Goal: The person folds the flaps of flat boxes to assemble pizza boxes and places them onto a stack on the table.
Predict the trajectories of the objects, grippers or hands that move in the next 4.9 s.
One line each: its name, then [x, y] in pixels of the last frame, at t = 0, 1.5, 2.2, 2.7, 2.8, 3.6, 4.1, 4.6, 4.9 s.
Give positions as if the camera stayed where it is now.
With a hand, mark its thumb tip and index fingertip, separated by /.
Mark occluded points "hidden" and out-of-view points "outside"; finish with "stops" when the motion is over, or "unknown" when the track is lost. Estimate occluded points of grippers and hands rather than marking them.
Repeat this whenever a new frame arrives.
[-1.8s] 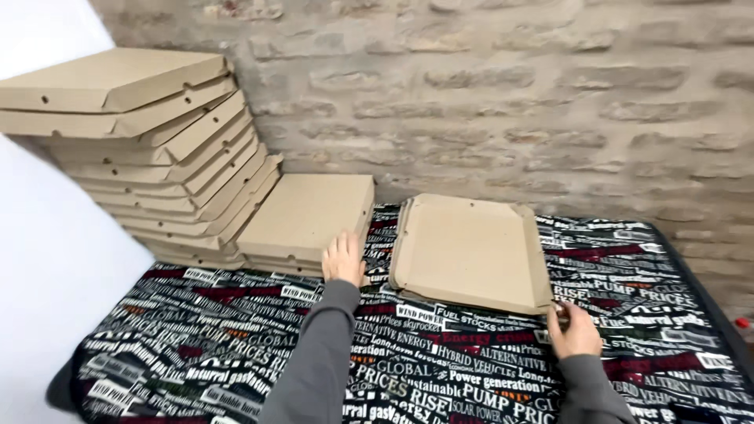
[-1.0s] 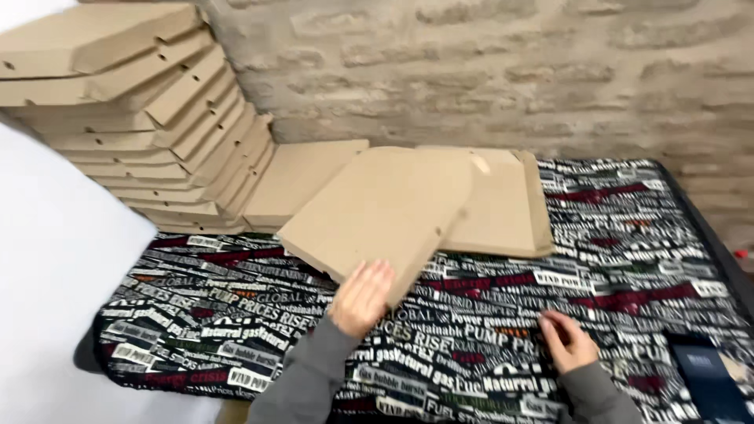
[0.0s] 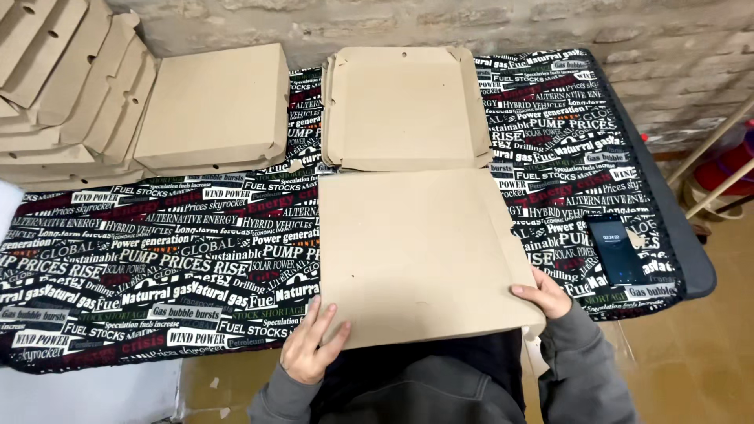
cardboard pizza box lid: [422, 256] [530, 108] [545, 125] stops
left hand: [334, 329]/[347, 323] [325, 202]/[333, 196] [335, 196]/[336, 188] [314, 168]/[305, 169] [313, 184]/[303, 180] [347, 328]/[340, 306] [344, 321]/[338, 297] [348, 323]/[336, 289] [345, 322]/[333, 290]
right hand: [515, 288]/[505, 262] [552, 160]/[547, 149] [481, 230]/[489, 222] [488, 236]/[495, 224] [497, 246]/[501, 235] [511, 298]/[506, 286] [499, 309]/[500, 283] [491, 313]/[502, 279] [494, 313]/[507, 281]

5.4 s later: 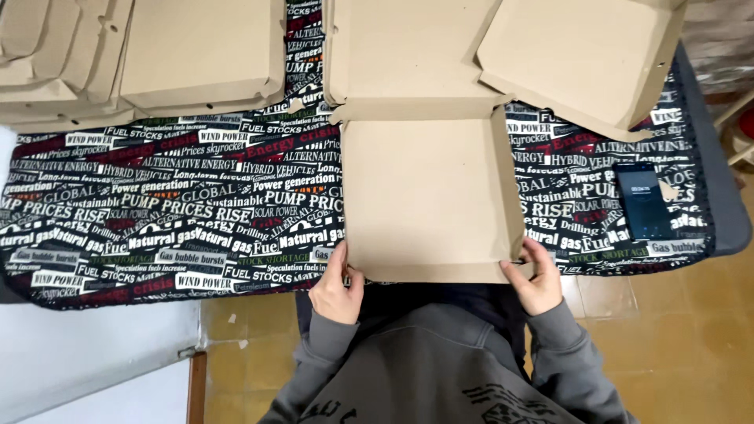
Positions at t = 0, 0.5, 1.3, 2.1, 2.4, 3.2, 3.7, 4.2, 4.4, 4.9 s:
cardboard pizza box lid: [577, 57] [577, 57] [577, 57] [577, 57] [577, 57] [586, 52] [618, 39] [464, 152] [417, 187] [406, 213]
cardboard pizza box base: [428, 193] [432, 192] [433, 192] [435, 169] [432, 95] [420, 44] [415, 27] stops
left hand: [347, 270]/[344, 243] [357, 274]/[359, 270] [353, 281]/[354, 274] [346, 250]/[333, 220] [347, 162]/[324, 132] [345, 97]/[322, 81] [349, 86]/[316, 82] [323, 109]/[322, 105] [306, 144]/[302, 133] [300, 170]/[300, 153]
right hand: [503, 264]/[523, 237] [516, 258]/[536, 232] [524, 256]/[538, 236] [531, 226]/[528, 218] [518, 142]/[519, 138] [543, 126]/[554, 103] [632, 86]/[624, 79] [513, 223]/[502, 210] [470, 268]/[459, 256] [479, 162]/[480, 153]

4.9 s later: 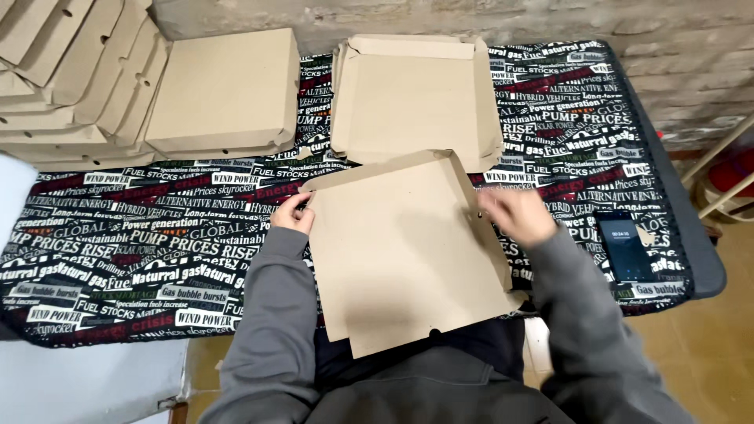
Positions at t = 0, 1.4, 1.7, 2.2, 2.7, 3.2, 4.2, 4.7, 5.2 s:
cardboard pizza box lid: [406, 253] [406, 264] [409, 263] [412, 258] [428, 219] [425, 130] [433, 88] [446, 51] [455, 38]
left hand: [308, 211]/[309, 195] [308, 211]/[309, 198] [308, 211]/[308, 198] [315, 217]/[311, 207] [328, 229]/[328, 215] [329, 120]/[322, 118] [385, 167]/[378, 147] [371, 175]/[362, 159] [367, 173]/[363, 163]
right hand: [475, 206]/[476, 198] [449, 162]/[445, 167] [452, 165]/[448, 163] [469, 167]/[460, 152] [515, 133]/[513, 127] [497, 183]/[509, 157] [501, 154]/[502, 149] [490, 167]/[490, 167] [490, 164]/[489, 166]

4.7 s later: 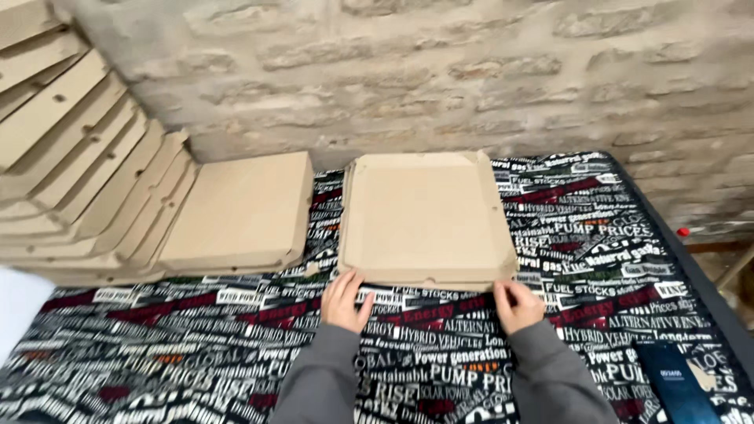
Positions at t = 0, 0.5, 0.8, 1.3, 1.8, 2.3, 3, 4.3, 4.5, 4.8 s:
cardboard pizza box lid: [429, 219] [434, 217] [422, 266] stops
cardboard pizza box lid: [238, 212] [238, 212] [238, 212] [238, 212] [236, 212] [316, 240] [413, 308] [414, 328] [489, 244] [652, 227]
cardboard pizza box base: hidden hidden hidden hidden hidden hidden hidden outside [411, 375] [416, 352]
left hand: [372, 294]/[363, 278] [369, 292]/[364, 281] [366, 292]/[362, 287] [295, 259]/[279, 267] [267, 240]/[252, 261] [286, 305]/[278, 289] [323, 319]/[327, 300] [303, 309]/[310, 292] [307, 308]/[308, 298] [322, 296]/[322, 285]
right hand: [497, 284]/[498, 284] [497, 283]/[497, 284] [496, 280]/[495, 282] [492, 277]/[492, 279] [491, 280]/[490, 281] [491, 277]/[488, 279] [482, 300]/[481, 281] [497, 316]/[493, 281] [575, 288]/[592, 256] [651, 269]/[716, 286]

